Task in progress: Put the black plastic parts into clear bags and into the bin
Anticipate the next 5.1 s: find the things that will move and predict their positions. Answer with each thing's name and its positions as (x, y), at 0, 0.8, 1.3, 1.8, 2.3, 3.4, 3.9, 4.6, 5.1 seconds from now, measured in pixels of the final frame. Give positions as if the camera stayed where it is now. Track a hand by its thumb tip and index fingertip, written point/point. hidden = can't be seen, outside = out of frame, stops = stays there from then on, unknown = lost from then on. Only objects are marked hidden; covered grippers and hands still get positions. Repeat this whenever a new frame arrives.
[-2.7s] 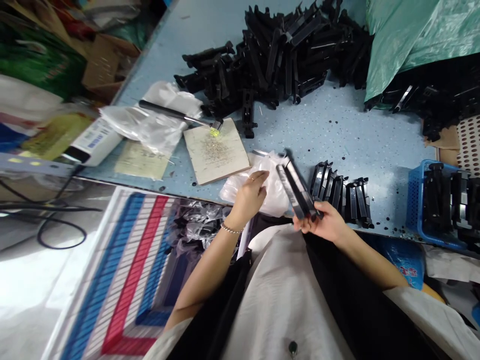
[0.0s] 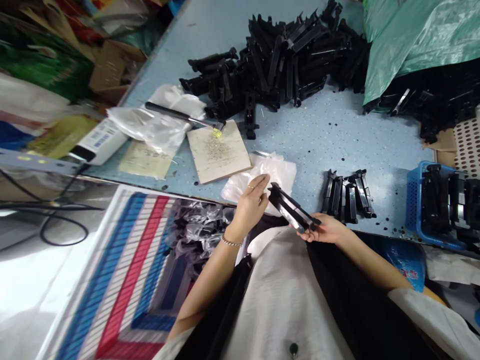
black plastic part: (331, 193) (333, 195) (320, 193) (297, 169) (292, 172) (307, 198) (285, 186) hidden hidden
black plastic part: (349, 198) (349, 198) (349, 198) (349, 198) (349, 198) (349, 198) (349, 198) (334, 197) (284, 173)
left hand: (264, 195)/(274, 178) (238, 247)/(235, 252) (282, 186)/(283, 190) (276, 187)/(275, 191) (272, 186)/(273, 189) (265, 184)/(275, 178) (292, 218)/(309, 201) (251, 208)/(249, 212) (279, 191)/(275, 194)
right hand: (304, 223)/(299, 226) (338, 197)/(341, 193) (325, 200)/(325, 193) (298, 174)/(296, 177) (292, 178)/(291, 181) (308, 203)/(304, 210) (289, 198)/(287, 197) (338, 208)/(338, 210) (287, 185)/(288, 190)

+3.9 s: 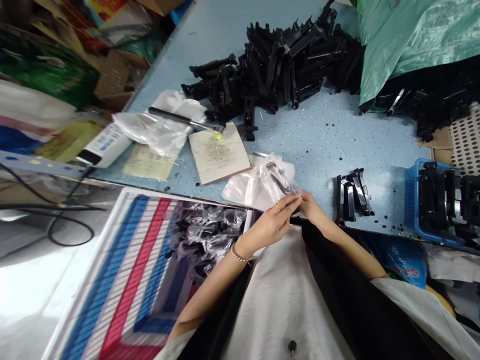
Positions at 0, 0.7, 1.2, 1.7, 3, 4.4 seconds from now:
black plastic part: (345, 198) (330, 194) (281, 171) (298, 166) hidden hidden
black plastic part: (361, 192) (361, 192) (361, 192) (361, 192) (337, 184) (295, 201)
left hand: (290, 215)/(306, 198) (251, 207)/(249, 212) (278, 190)/(274, 192) (260, 189)/(265, 188) (253, 227)/(254, 231) (265, 192)/(275, 172)
right hand: (287, 196)/(285, 195) (336, 206)/(336, 208) (285, 183)/(286, 188) (304, 179)/(302, 183) (338, 195)/(327, 192) (303, 208)/(298, 212)

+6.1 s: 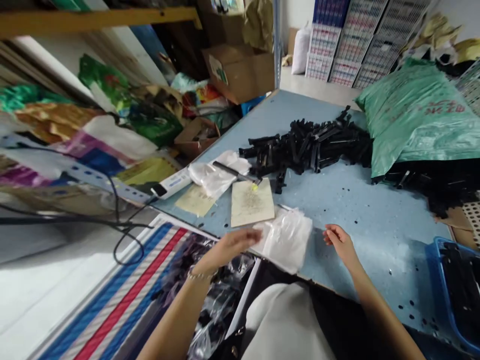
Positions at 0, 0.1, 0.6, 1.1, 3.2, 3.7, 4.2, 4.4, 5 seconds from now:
heap of black plastic parts: (275, 153) (275, 153) (288, 152) (333, 177) (331, 169) stops
black plastic part: hidden hidden hidden hidden (354, 235) (367, 251) (367, 254) (367, 255) (383, 259)
black plastic part: hidden hidden hidden hidden (373, 211) (373, 211) (373, 211) (372, 211) (378, 237)
left hand: (256, 238)/(261, 233) (263, 186)/(264, 177) (274, 140)/(272, 140) (326, 171)/(313, 163) unknown
right hand: (326, 230)/(325, 228) (336, 223)/(336, 221) (342, 223)/(339, 220) (346, 219)/(347, 217) (345, 265)/(340, 270) (348, 273)/(351, 281) (354, 248)/(352, 260) (374, 215)/(377, 217) (388, 243)/(377, 249)

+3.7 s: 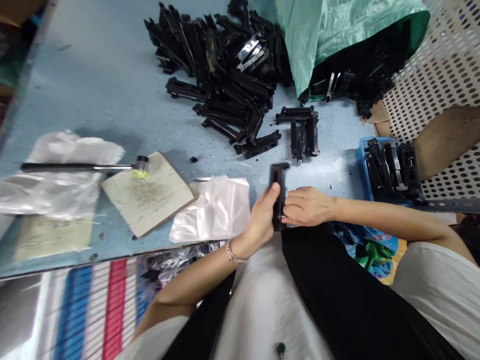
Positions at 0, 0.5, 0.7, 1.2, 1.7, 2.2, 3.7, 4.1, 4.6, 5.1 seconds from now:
black plastic part: (278, 194) (290, 193) (294, 193) (299, 195) (306, 199) stops
black plastic part: (298, 141) (298, 141) (300, 140) (291, 172) (279, 178) (268, 183) (295, 200) stops
black plastic part: (312, 136) (312, 136) (312, 136) (312, 136) (312, 136) (307, 139) (261, 182) (276, 199) stops
black plastic part: (295, 115) (295, 115) (295, 115) (295, 115) (295, 115) (295, 115) (295, 115) (294, 116) (286, 164) (264, 169)
right hand: (276, 220)/(287, 222) (280, 192)/(286, 202) (305, 143)/(310, 143) (311, 170)/(308, 179) (291, 184)/(290, 180) (294, 155)/(297, 152) (281, 143)/(278, 145) (295, 125)/(301, 117) (297, 153)/(295, 164) (271, 206)/(274, 197)

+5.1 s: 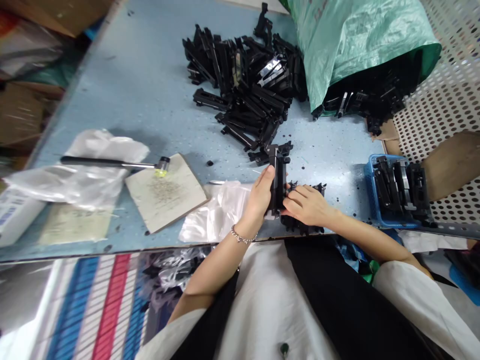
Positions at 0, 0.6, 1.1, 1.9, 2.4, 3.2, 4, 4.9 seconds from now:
black plastic part: (320, 214) (320, 214) (320, 214) (320, 214) (320, 214) (340, 184) (331, 192) (331, 192)
black plastic part: (306, 212) (306, 212) (306, 212) (306, 212) (306, 212) (321, 189) (287, 207) (287, 207)
black plastic part: (293, 212) (293, 212) (293, 212) (293, 212) (293, 212) (307, 191) (271, 198) (271, 198)
black plastic part: (278, 180) (283, 196) (266, 202) hidden hidden (292, 188) stops
black plastic part: (262, 155) (262, 155) (262, 155) (279, 190) (271, 195) (275, 210) (260, 194) (253, 191)
left hand: (271, 163)/(284, 174) (285, 184)/(291, 192) (268, 191)/(269, 189) (283, 183)/(286, 185) (277, 183)/(282, 190) (283, 190)/(287, 202) (254, 227)/(252, 218) (240, 213)/(241, 214)
right hand: (281, 215)/(284, 206) (292, 189)/(298, 184) (274, 177)/(278, 175) (294, 184)/(295, 177) (276, 225)/(281, 214) (311, 195)/(303, 181) (264, 212)/(266, 209) (260, 205)/(257, 207)

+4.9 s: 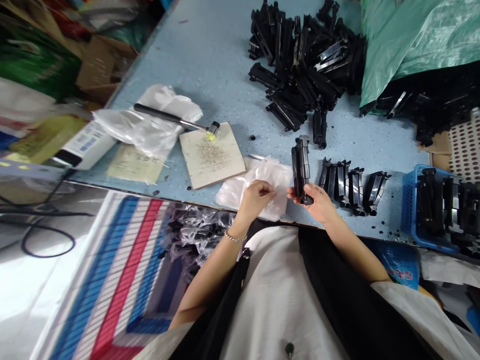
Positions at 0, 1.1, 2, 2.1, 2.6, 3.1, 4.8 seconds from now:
black plastic part: (328, 179) (328, 179) (327, 180) (324, 180) (318, 168) (299, 168) hidden
black plastic part: (301, 170) (289, 199) (199, 237) (207, 226) hidden hidden hidden
clear plastic bag: (270, 183) (269, 184) (210, 241) (213, 234) hidden hidden hidden
left hand: (274, 191)/(273, 193) (262, 198)/(273, 177) (200, 242)/(206, 232) (217, 223)/(218, 217) (276, 190)/(274, 193) (258, 193)/(270, 188) (251, 241)/(246, 247)
right hand: (304, 186)/(296, 189) (298, 200)/(291, 215) (324, 191)/(335, 187) (321, 193)/(331, 186) (318, 181)/(313, 177) (302, 185)/(299, 183) (289, 195)/(294, 191)

